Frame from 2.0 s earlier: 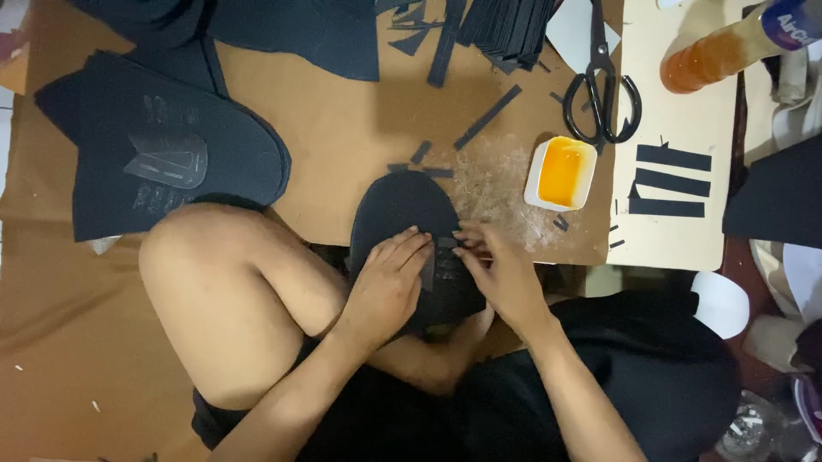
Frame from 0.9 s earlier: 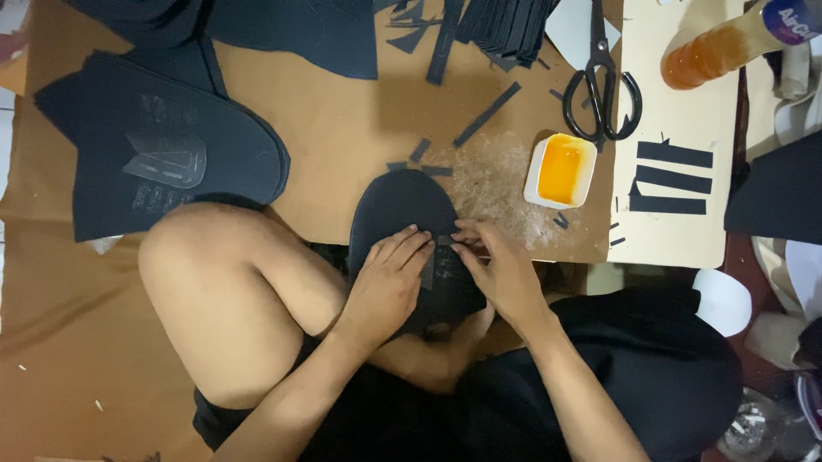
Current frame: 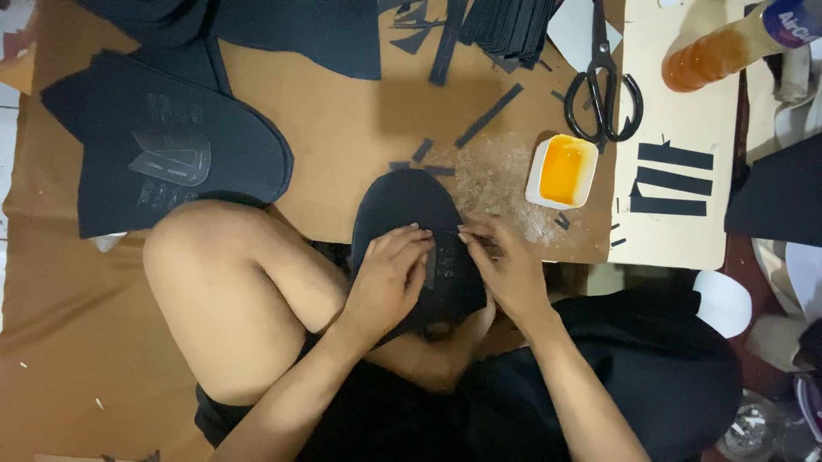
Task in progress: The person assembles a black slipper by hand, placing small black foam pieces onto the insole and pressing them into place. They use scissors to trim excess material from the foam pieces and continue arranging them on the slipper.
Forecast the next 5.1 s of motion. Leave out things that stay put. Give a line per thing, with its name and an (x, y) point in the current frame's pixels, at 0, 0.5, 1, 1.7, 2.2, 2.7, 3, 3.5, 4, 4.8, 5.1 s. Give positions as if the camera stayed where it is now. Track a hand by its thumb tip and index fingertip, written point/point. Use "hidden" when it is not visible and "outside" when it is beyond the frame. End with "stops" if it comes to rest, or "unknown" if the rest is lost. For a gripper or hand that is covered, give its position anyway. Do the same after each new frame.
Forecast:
small black foam piece: (446, 236) (449, 241) (447, 246) (449, 239) (449, 241) (452, 241) (453, 243) (450, 246) (440, 240) (415, 225) (415, 225)
small black foam piece: (399, 166) (399, 166) (399, 166) (399, 166) (399, 166) (399, 166) (399, 166) (399, 166) (399, 166) (429, 164) (461, 223)
left hand: (424, 260)/(434, 244) (437, 234)/(434, 238) (439, 234)/(436, 242) (425, 264)/(434, 251) (423, 265)/(434, 248) (426, 265)/(444, 242) (426, 267)/(445, 242) (428, 265)/(444, 241) (440, 271)/(442, 237) (398, 230)/(355, 185) (390, 219)/(367, 207)
right hand: (460, 237)/(461, 224) (457, 252)/(469, 226) (459, 252)/(468, 225) (463, 239)/(479, 219) (461, 239)/(477, 222) (462, 242)/(477, 223) (462, 242)/(481, 222) (448, 239)/(481, 221) (452, 186)/(468, 166) (426, 171)/(426, 135) (492, 235)/(491, 202)

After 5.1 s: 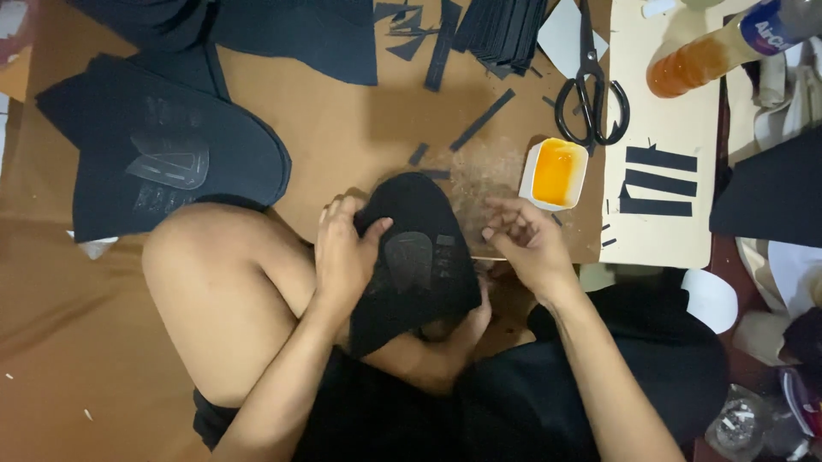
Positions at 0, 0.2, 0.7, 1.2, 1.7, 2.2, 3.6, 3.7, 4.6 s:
black slipper panel: (411, 259) (398, 244) (394, 236) stops
small black foam piece: (459, 224) (476, 255) (435, 236) stops
left hand: (388, 221)/(366, 209) (370, 206)/(351, 202) (407, 260)/(415, 241) (403, 260)/(415, 242) (400, 260)/(414, 245) (398, 260)/(413, 245) (404, 260)/(416, 241) (404, 260)/(420, 237) (406, 263)/(428, 237)
right hand: (489, 236)/(488, 203) (486, 246)/(481, 212) (442, 236)/(455, 218) (441, 237)/(453, 221) (440, 234)/(454, 217) (443, 228)/(460, 215) (440, 232)/(455, 220) (440, 231)/(454, 220) (444, 228)/(460, 216)

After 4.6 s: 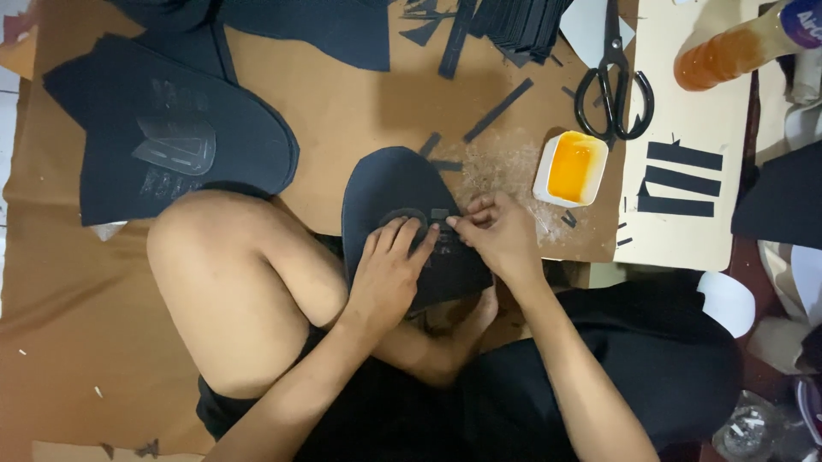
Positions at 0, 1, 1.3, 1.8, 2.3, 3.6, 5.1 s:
black slipper panel: (403, 230) (403, 231) (403, 230) (404, 231) (406, 235) (399, 221) (385, 202)
small black foam piece: (442, 225) (440, 225) (443, 226) (441, 224) (441, 226) (425, 194) (425, 194)
small black foam piece: (429, 144) (429, 144) (429, 144) (429, 144) (429, 144) (463, 232) (430, 206)
left hand: (414, 256)/(437, 231) (408, 256)/(436, 226) (408, 258)/(433, 227) (415, 257)/(435, 228) (419, 256)/(434, 230) (364, 174)/(343, 164) (397, 237)/(409, 214)
right hand: (454, 222)/(471, 211) (451, 226)/(471, 212) (463, 210)/(478, 208) (448, 221)/(475, 209) (446, 225)/(472, 204) (476, 237)/(484, 209) (442, 203)/(459, 193)

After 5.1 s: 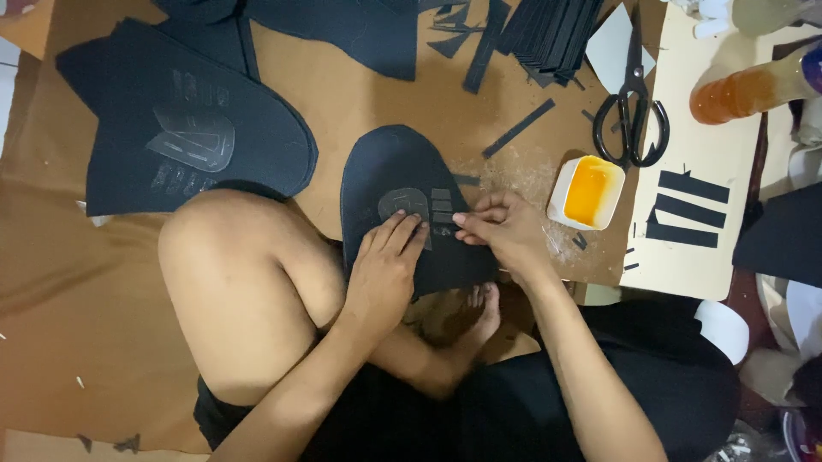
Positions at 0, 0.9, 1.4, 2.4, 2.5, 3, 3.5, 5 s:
long black foam strip: (518, 128) (518, 128) (518, 128) (518, 128) (518, 128) (518, 128) (518, 128) (499, 146)
left hand: (413, 249)/(426, 227) (419, 251)/(439, 225) (422, 252)/(440, 223) (425, 254)/(439, 222) (426, 253)/(443, 216) (434, 259)/(439, 221) (448, 256)/(447, 216) (419, 228)/(425, 225)
right hand: (460, 218)/(476, 208) (459, 219)/(477, 211) (470, 211)/(481, 204) (455, 217)/(478, 209) (454, 216)/(477, 209) (453, 219)/(479, 210) (495, 157)/(493, 139) (511, 159)/(525, 147)

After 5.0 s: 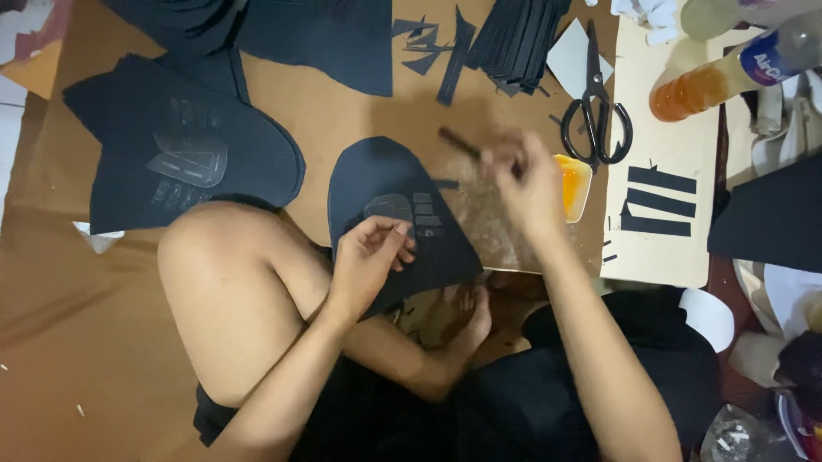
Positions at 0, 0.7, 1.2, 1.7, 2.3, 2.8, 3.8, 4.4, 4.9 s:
small black foam piece: (446, 184) (450, 183) (447, 240) (445, 239) (430, 235) stops
left hand: (403, 229)/(409, 227) (410, 237)/(415, 224) (436, 247)/(434, 244) (414, 261)/(420, 246) (407, 267)/(416, 246) stops
right hand: (482, 160)/(494, 149) (453, 193)/(461, 169) (453, 243)/(465, 215) (464, 235)/(475, 214) (445, 232)/(462, 223) stops

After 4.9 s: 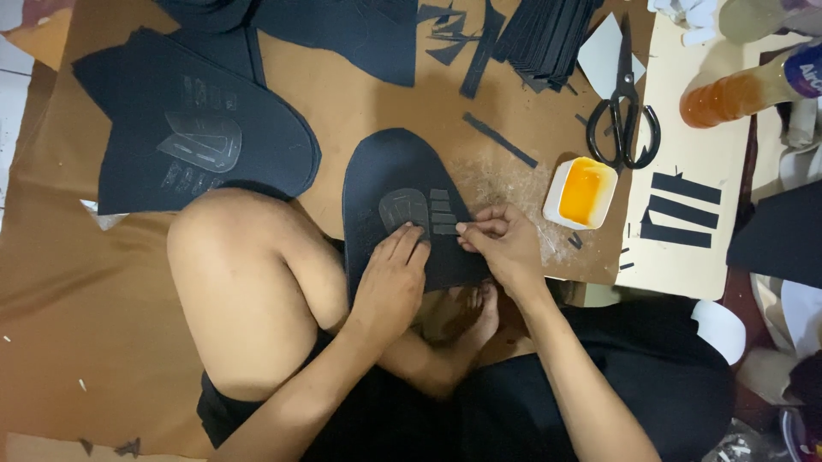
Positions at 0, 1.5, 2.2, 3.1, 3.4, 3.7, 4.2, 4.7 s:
small black foam piece: (439, 194) (439, 194) (439, 194) (439, 194) (437, 193) (434, 191) (498, 186) (482, 208)
left hand: (420, 267)/(426, 245) (420, 260)/(437, 235) (426, 262)/(441, 233) (401, 222)/(375, 176) (412, 213)/(411, 186) (421, 228)/(426, 211) (433, 206)/(429, 204) (432, 209)/(431, 208)
right hand: (459, 228)/(478, 219) (463, 235)/(475, 214) (455, 228)/(484, 212) (469, 219)/(477, 194) (445, 195)/(432, 163) (443, 195)/(418, 171) (512, 191)/(515, 166) (479, 218)/(490, 182)

